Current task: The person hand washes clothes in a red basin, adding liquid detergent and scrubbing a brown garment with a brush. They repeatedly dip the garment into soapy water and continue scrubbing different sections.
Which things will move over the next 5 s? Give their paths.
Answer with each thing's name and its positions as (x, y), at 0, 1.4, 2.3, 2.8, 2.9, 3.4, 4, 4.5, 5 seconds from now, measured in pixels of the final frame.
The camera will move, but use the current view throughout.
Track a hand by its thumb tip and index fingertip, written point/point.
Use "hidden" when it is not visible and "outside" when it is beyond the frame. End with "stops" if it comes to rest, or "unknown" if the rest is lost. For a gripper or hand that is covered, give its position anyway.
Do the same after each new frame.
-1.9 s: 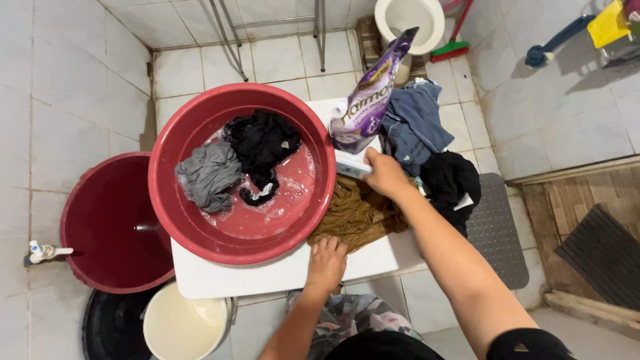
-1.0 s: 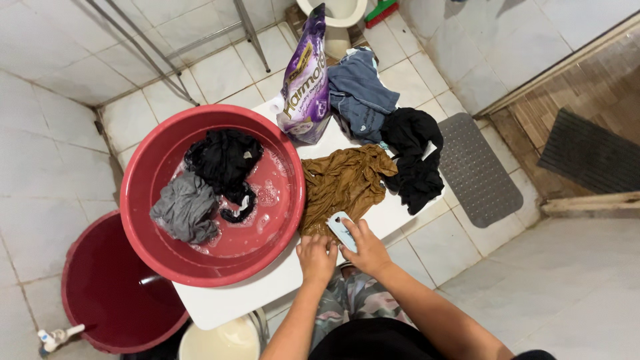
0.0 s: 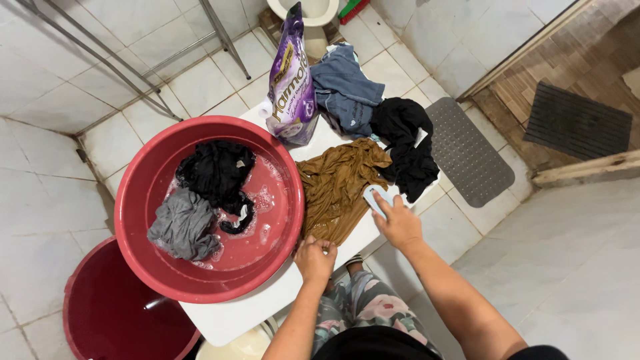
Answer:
light blue scrub brush: (379, 201) (380, 204) (361, 223) (353, 163) stops
purple detergent pouch: (292, 85) (292, 85) (292, 85) (292, 85) (292, 85) (291, 99) (291, 103) (272, 127) (266, 140)
brown garment: (338, 188) (336, 188) (337, 188) (331, 201) (333, 195) stops
left hand: (332, 245)/(327, 247) (329, 246)/(324, 248) (329, 246)/(324, 248) (353, 248)/(345, 240) (352, 240)/(346, 233) (287, 133)/(258, 122) (273, 119)/(263, 117) (252, 150)/(239, 148) (218, 182)/(224, 159)
right hand: (373, 217)/(374, 195) (372, 220)/(373, 199) (360, 240)/(355, 218) (355, 179)/(349, 153) (355, 183)/(346, 161) (319, 80)/(324, 21) (292, 81)/(293, 57) (266, 107)/(262, 103) (259, 121)/(249, 119)

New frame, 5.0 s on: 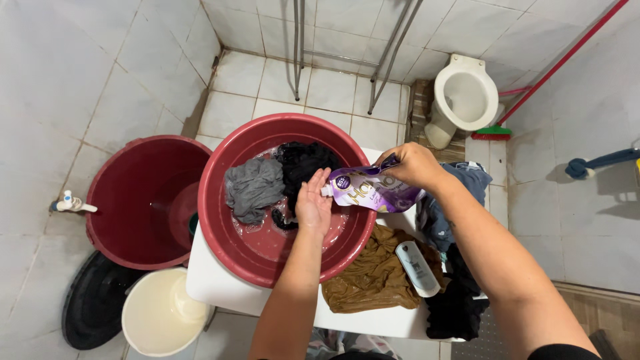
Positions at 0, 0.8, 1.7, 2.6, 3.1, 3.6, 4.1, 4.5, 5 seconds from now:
purple detergent pouch: (372, 189) (365, 188) (360, 189) (358, 189) (353, 184) (353, 183) (353, 180) (352, 181) (346, 185)
right hand: (383, 174)/(376, 165) (377, 170)/(372, 166) (370, 175)/(360, 167) (364, 175)/(356, 171) (359, 182)/(338, 172) (361, 190)/(338, 185) (355, 197)/(336, 194) (354, 209)/(335, 203) (346, 220)/(330, 217)

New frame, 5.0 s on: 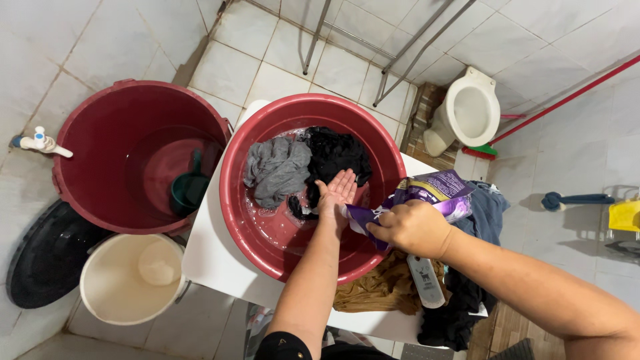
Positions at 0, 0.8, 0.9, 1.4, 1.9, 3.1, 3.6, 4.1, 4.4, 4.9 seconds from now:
purple detergent pouch: (415, 204) (416, 207) (416, 206) (416, 208) (422, 220) (437, 219) (439, 216) (458, 216) stops
left hand: (315, 180)/(344, 171) (317, 182)/(346, 174) (317, 182)/(346, 174) (318, 181)/(344, 178) (349, 169)/(373, 173) (361, 155)/(389, 153) (362, 157)/(392, 155) (362, 172)/(393, 169) (370, 203)/(398, 204) (396, 224)/(420, 228)
right hand: (389, 234)/(372, 227) (385, 255)/(383, 249) (382, 255)/(383, 251) (386, 255)/(384, 248) (462, 218)/(455, 204) (451, 208)/(454, 200) (454, 202)/(467, 199) (464, 209)/(470, 195) (409, 254)/(407, 235) (410, 272)/(409, 251)

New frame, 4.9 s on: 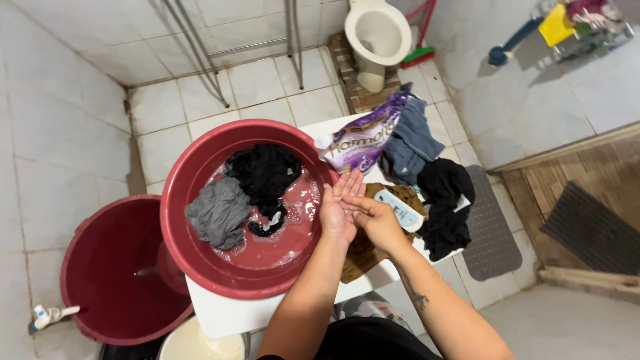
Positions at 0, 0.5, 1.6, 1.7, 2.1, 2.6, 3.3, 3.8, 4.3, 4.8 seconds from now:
left hand: (325, 184)/(350, 171) (338, 184)/(364, 175) (315, 193)/(337, 183) (315, 193)/(338, 183) (318, 192)/(341, 183) (286, 196)/(306, 181) (198, 210)/(213, 189) (189, 209)/(205, 186) (175, 207)/(195, 181) (170, 215)/(188, 187)
right hand: (354, 214)/(344, 198) (372, 207)/(364, 197) (374, 229)/(372, 213) (386, 230)/(384, 214) (387, 257)/(382, 228) (369, 226)/(363, 203) (250, 218)/(245, 183) (248, 224)/(240, 203) (213, 208)/(202, 203) (213, 198)/(205, 186)

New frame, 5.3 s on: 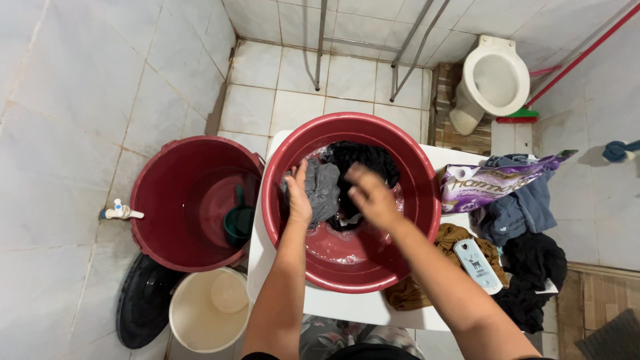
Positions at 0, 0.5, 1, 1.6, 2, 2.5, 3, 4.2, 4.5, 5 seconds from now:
light blue scrub brush: (478, 266) (478, 266) (478, 266) (478, 266) (478, 266) (478, 266) (478, 266) (483, 258) (426, 289) (423, 288)
brown garment: (445, 260) (445, 260) (445, 260) (445, 260) (445, 260) (445, 260) (445, 260) (446, 270) (457, 267) (456, 266)
left hand: (287, 177)/(304, 159) (340, 185)/(321, 161) (342, 216)/(317, 192) (348, 200)/(371, 202) (346, 223)/(345, 225) (350, 232)/(354, 240) (456, 234)/(473, 241) (413, 278)/(398, 285) (407, 277)/(403, 281) (398, 289)/(394, 292)
right hand: (350, 191)/(348, 174) (350, 206)/(368, 175) (366, 223)/(360, 205) (370, 250)/(371, 221) (381, 203)/(379, 205) (354, 236)/(357, 249) (476, 250)/(464, 257) (483, 276)/(505, 251) (438, 313)/(443, 280) (435, 315)/(442, 286)

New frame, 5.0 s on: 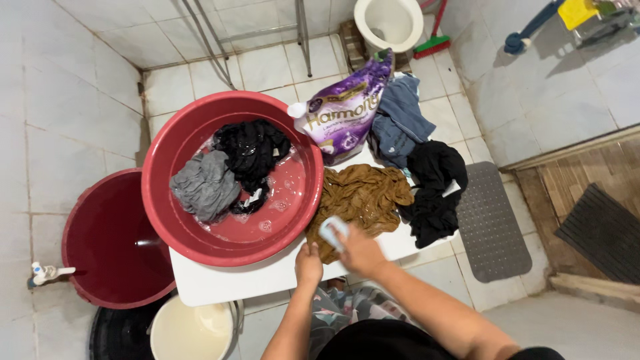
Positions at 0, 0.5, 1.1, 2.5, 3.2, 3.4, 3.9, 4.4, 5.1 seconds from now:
light blue scrub brush: (336, 233) (338, 242) (368, 208) (381, 227) (346, 246) (356, 242) (364, 238) (384, 253) (389, 235)
brown garment: (360, 202) (358, 204) (349, 207) stops
left hand: (313, 242)/(315, 246) (318, 253)/(314, 252) (311, 256)/(308, 252) (305, 249)/(301, 243) (305, 243)/(307, 244) (302, 243)/(303, 243) (304, 247)/(299, 250) (339, 266)/(332, 249) (329, 269)/(328, 266)
right hand: (340, 251)/(340, 223) (342, 259)/(336, 232) (362, 227)/(365, 201) (372, 241)/(381, 218) (339, 261)/(350, 238) (353, 261)/(356, 237) (360, 254)/(364, 230) (380, 258)/(396, 240) (378, 248)/(386, 228)

